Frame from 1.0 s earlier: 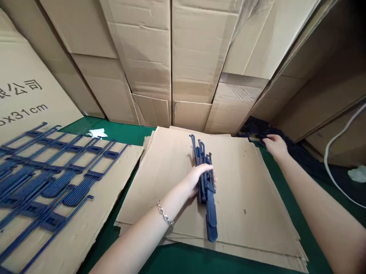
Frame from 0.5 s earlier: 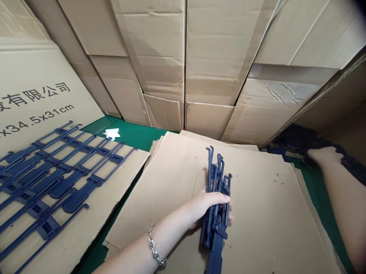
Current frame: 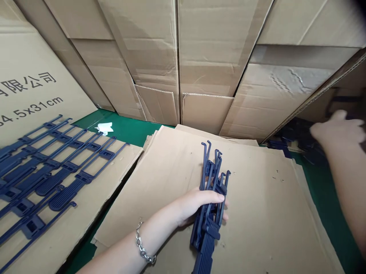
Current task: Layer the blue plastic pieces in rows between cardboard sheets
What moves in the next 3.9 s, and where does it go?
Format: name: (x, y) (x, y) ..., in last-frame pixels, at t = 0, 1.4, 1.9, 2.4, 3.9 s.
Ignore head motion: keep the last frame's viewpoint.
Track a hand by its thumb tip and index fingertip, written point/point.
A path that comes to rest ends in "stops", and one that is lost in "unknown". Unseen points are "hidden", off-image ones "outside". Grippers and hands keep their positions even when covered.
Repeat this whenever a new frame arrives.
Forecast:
bunch of blue plastic pieces: (210, 207) (208, 220) (206, 217) (203, 205) (208, 232)
small bunch of blue plastic pieces: hidden hidden hidden (317, 178) (225, 238)
left hand: (222, 199)/(225, 206) (224, 199)/(226, 205) (220, 195)/(226, 209) (217, 188)/(215, 188) (209, 194)/(212, 187)
right hand: (308, 125)/(329, 120) (266, 143)/(285, 142) unknown

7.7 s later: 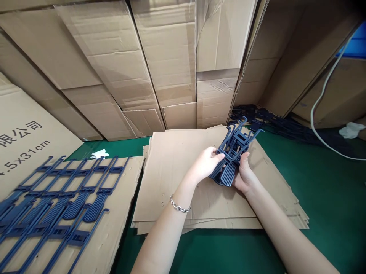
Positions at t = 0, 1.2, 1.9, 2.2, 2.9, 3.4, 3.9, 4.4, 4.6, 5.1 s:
bunch of blue plastic pieces: (233, 153) (230, 157) (231, 157) (229, 157) (230, 161) (230, 161) (228, 162) (225, 162) (225, 163) (230, 161)
blue plastic pronged piece: hidden hidden hidden hidden (189, 155) (191, 157) (176, 153) stops
left hand: (223, 154)/(221, 155) (165, 167)/(167, 155) (222, 160)/(217, 173) (217, 164)/(208, 169) (185, 158)/(183, 161) (197, 171)/(195, 170) (177, 164)/(182, 165) (183, 158)/(182, 160) (179, 160)/(182, 161) (219, 153)/(216, 161)
right hand: (242, 149)/(223, 154) (227, 158)/(225, 156) (233, 159)/(226, 156) (232, 159)/(222, 155) (231, 161)/(222, 157) (229, 160)/(222, 157) (227, 162)/(220, 159) (225, 165)/(218, 160) (224, 164)/(218, 161) (228, 162)/(222, 158)

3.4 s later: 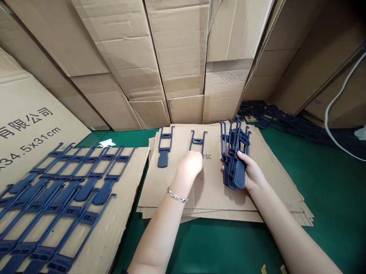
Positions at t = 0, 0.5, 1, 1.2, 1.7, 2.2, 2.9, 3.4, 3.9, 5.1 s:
bunch of blue plastic pieces: (235, 155) (233, 156) (230, 156) (230, 156) (236, 155) (240, 154) (242, 154) (241, 154) (244, 151) (259, 145)
blue plastic pronged piece: (196, 150) (182, 145) stops
blue plastic pronged piece: hidden hidden hidden hidden hidden (205, 144) (202, 151) (197, 146) stops
left hand: (201, 163)/(199, 163) (182, 156)/(186, 157) (187, 151)/(186, 153) (184, 152)/(186, 153) (226, 147)/(221, 155) (208, 140)/(203, 138) (211, 174)/(208, 154) (200, 166)/(201, 152) (229, 155)/(231, 155) (228, 193)/(225, 175)
right hand: (235, 154)/(227, 151) (233, 156)/(225, 153) (231, 159)/(223, 154) (230, 158)/(223, 155) (234, 156)/(227, 152) (238, 153)/(232, 147) (241, 149)/(238, 147) (241, 149)/(237, 148) (241, 150)/(235, 146) (250, 147)/(248, 145)

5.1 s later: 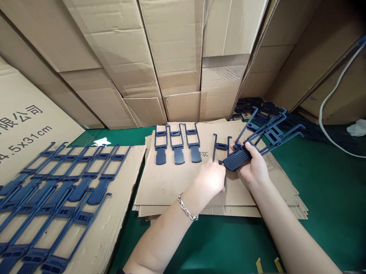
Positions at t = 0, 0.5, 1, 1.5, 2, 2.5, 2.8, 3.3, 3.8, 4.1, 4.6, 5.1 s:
bunch of blue plastic pieces: (254, 142) (251, 142) (249, 145) (247, 144) (232, 147) (188, 123) (182, 123) (186, 124) (196, 130) (210, 135) hidden hidden
blue plastic pronged piece: (220, 158) (214, 148) (208, 144) stops
blue plastic pronged piece: hidden hidden hidden hidden hidden (238, 153) (236, 150) (229, 146) (225, 144) stops
blue plastic pronged piece: hidden hidden hidden hidden hidden hidden hidden hidden hidden hidden (241, 135) (249, 145)
blue plastic pronged piece: hidden hidden hidden hidden hidden hidden hidden hidden hidden hidden (230, 136) (193, 131)
left hand: (224, 190)/(222, 172) (220, 168)/(220, 164) (208, 159)/(213, 157) (233, 145)/(231, 141) (230, 149)/(230, 142) (195, 125)/(189, 117) (187, 122)/(184, 119) (191, 124)/(189, 122) (201, 131)/(196, 125) (213, 138)/(209, 131) (225, 143)/(232, 137) (194, 137)/(195, 131)
right hand: (246, 144)/(244, 143) (244, 144)/(239, 145) (243, 145)/(238, 145) (240, 147)/(238, 141) (231, 152)/(230, 148) (235, 148)/(245, 139) (232, 161)/(236, 154) (229, 162)/(229, 151) (225, 161)/(227, 151) (227, 153)/(226, 146) (240, 146)/(241, 138) (250, 156)/(256, 148)

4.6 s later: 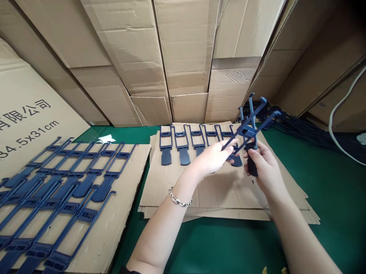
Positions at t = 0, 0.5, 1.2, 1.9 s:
blue plastic pronged piece: (250, 139) (256, 149) (249, 147) (248, 146)
blue plastic pronged piece: (240, 139) (201, 132) (191, 127) (195, 128)
left hand: (235, 146)/(242, 140) (202, 138)/(203, 132) (199, 130)/(195, 119) (202, 127)/(199, 121)
right hand: (250, 149)/(249, 141) (257, 160)/(263, 152) (253, 159)/(252, 149) (232, 160)/(232, 152)

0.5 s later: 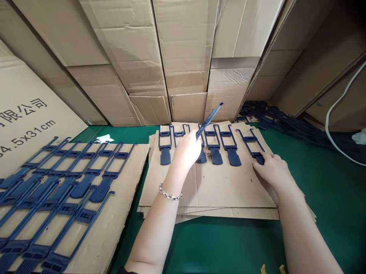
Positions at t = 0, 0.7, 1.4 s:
blue plastic pronged piece: (254, 148) (247, 146) (246, 145)
blue plastic pronged piece: (200, 132) (190, 127) (194, 128)
left hand: (201, 138)/(202, 132) (198, 130)/(194, 119) (201, 126)/(198, 121)
right hand: (255, 160)/(261, 152) (251, 158)/(250, 149) (231, 160)/(230, 152)

